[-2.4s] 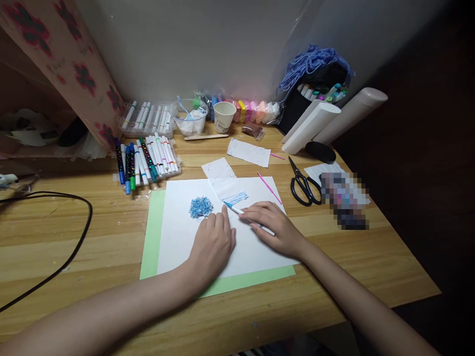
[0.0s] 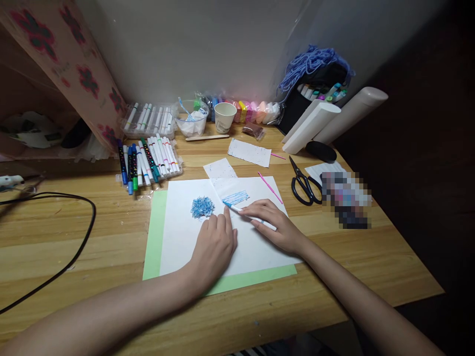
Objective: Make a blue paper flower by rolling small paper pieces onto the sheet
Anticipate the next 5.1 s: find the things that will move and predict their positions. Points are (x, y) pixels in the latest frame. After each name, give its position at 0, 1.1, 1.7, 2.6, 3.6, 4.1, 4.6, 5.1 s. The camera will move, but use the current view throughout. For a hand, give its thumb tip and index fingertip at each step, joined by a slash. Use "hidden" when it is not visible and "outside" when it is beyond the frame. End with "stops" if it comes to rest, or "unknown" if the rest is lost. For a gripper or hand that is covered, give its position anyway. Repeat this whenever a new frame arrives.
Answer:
white marker with blue tip: (246, 216) (265, 213) (261, 211) (288, 182) (283, 189) stops
black scissors: (301, 182) (301, 182) (301, 182) (301, 182) (280, 197) (264, 199) stops
white tissue sheet: (225, 182) (225, 182) (225, 182) (230, 184) (231, 129) (236, 143) (235, 147) (239, 147)
left hand: (233, 229)/(228, 210) (232, 229)/(228, 209) (228, 210)/(239, 192) (226, 164)/(219, 155) (219, 122)/(222, 119) (233, 134)/(232, 134) (228, 141)/(233, 136) (242, 142)/(236, 140)
right hand: (253, 223)/(240, 214) (265, 216)/(254, 208) (275, 213)/(261, 207) (284, 189)/(275, 186) (319, 193)/(260, 205) (292, 184)/(249, 209) (294, 189)/(253, 208) (271, 200)/(250, 211)

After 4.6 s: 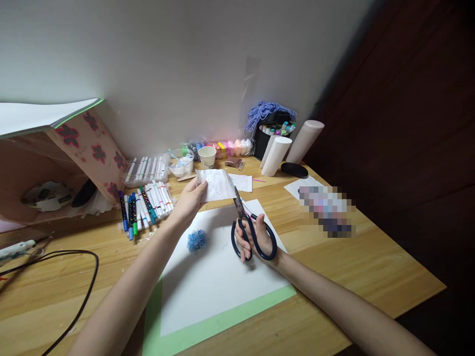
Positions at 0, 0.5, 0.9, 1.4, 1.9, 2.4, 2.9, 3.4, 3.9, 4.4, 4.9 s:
black scissors: (246, 223) (245, 225) (240, 228) (245, 227) (243, 228) (247, 227) (250, 223) (274, 201) (271, 202) (277, 199) (277, 199)
white tissue sheet: (215, 185) (218, 185) (220, 189) (228, 198) (227, 198) (230, 204) (205, 189) (201, 195) stops
small blue-colored tissue piece: hidden hidden hidden hidden hidden hidden (235, 200) (235, 198) (235, 200) (250, 205) (252, 209)
left hand: (210, 181)/(214, 176) (218, 181)/(217, 178) (230, 192)/(227, 195) (236, 201)/(233, 204) (237, 202)/(234, 203) (243, 208)/(236, 210) (211, 191)/(200, 183) (235, 206)/(233, 203) (230, 209)/(231, 212) (244, 206)/(243, 209) (247, 207)/(248, 210)
right hand: (265, 212)/(240, 234) (250, 224)/(239, 237) (253, 227)/(234, 243) (261, 223)/(237, 241) (249, 234)/(236, 243) (256, 230)/(237, 237) (269, 216)/(244, 236) (273, 205)/(278, 209) (272, 205)/(279, 200) (256, 204)/(255, 206) (252, 209)/(255, 215)

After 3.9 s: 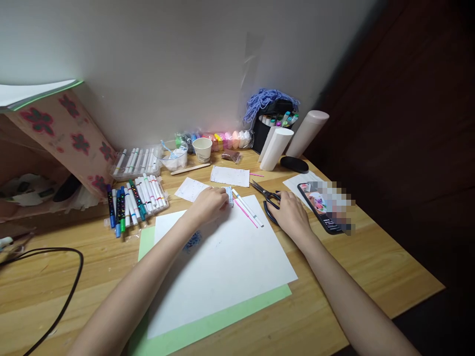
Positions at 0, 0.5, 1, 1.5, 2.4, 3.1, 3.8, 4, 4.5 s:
small blue-colored tissue piece: (229, 196) (245, 202) (247, 207) (242, 206) (222, 182) (246, 210) (228, 200) (221, 197) (207, 188)
small thin white tissue layer: hidden hidden hidden (253, 213) (267, 193) (267, 195) (266, 195) (256, 191) (223, 186)
left hand: (225, 205)/(226, 208) (239, 203)/(238, 205) (242, 204)/(243, 207) (240, 202)/(236, 205) (223, 178)/(218, 182) (252, 203)/(242, 208) (240, 192)/(228, 195) (235, 195)/(228, 189) (224, 187)/(221, 187)
right hand: (269, 202)/(276, 196) (252, 201)/(251, 202) (248, 206)/(251, 212) (255, 203)/(257, 210) (268, 194)/(282, 185) (243, 212)/(244, 210) (271, 195)/(267, 193) (264, 188)/(260, 188) (275, 211)/(275, 203)

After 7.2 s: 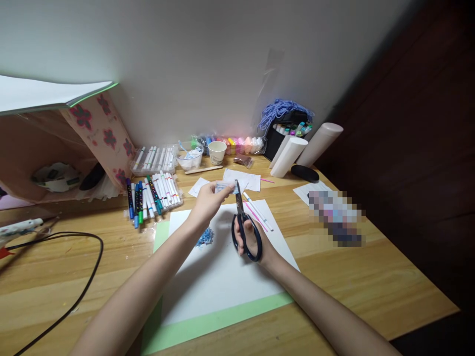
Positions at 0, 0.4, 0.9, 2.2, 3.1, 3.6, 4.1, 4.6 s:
small blue-colored tissue piece: (226, 186) (229, 186) (223, 184) (227, 187) (224, 183) (232, 188) (235, 190) (237, 191)
left hand: (238, 184)/(235, 191) (237, 180)/(232, 184) (228, 179)/(225, 184) (235, 181)/(232, 191) (229, 179)/(226, 188) (241, 185)/(233, 195) (244, 187)/(233, 198) (244, 187)/(235, 198)

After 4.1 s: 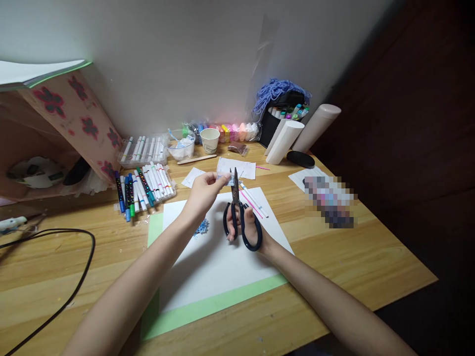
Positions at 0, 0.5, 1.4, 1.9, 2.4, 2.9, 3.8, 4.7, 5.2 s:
black scissors: (238, 208) (239, 205) (232, 213) (234, 211) (234, 210) (234, 211) (239, 207) (236, 210) (246, 197)
small blue-colored tissue piece: (228, 178) (229, 179) (223, 175) (224, 175) (224, 177) (223, 176) (229, 180) (224, 177) (224, 193)
left hand: (236, 175)/(226, 187) (236, 174)/(228, 186) (225, 172)/(222, 175) (229, 173)/(224, 177) (228, 171)/(225, 177) (230, 171)/(223, 177) (241, 178)/(230, 185) (229, 169)/(221, 175) (231, 188)/(223, 191)
right hand: (249, 207)/(228, 218) (243, 206)/(231, 218) (240, 212)/(220, 225) (239, 213)/(225, 224) (239, 213)/(226, 223) (248, 209)/(226, 223) (247, 209)/(230, 220) (249, 203)/(226, 220) (238, 195)/(236, 207)

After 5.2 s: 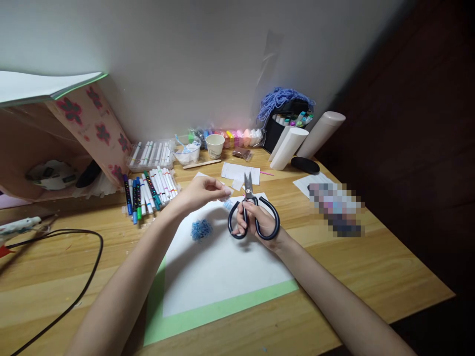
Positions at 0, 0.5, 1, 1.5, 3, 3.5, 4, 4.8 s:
black scissors: (251, 203) (258, 200) (256, 200) (247, 210) (237, 228) stops
small blue-colored tissue piece: (229, 198) (238, 208) (237, 206) (233, 209) (214, 188) (216, 189) stops
left hand: (237, 193)/(229, 196) (242, 211)/(237, 208) (236, 206)/(239, 199) (231, 213)/(234, 206) (217, 189)/(213, 195) (223, 195)/(217, 199) (221, 191)/(217, 199) (220, 197)/(216, 203)
right hand: (243, 200)/(241, 212) (242, 202)/(245, 207) (241, 202)/(242, 207) (231, 215)/(235, 217) (248, 228)/(233, 241) (245, 227)/(234, 240) (242, 235)/(234, 240) (254, 229)/(229, 241)

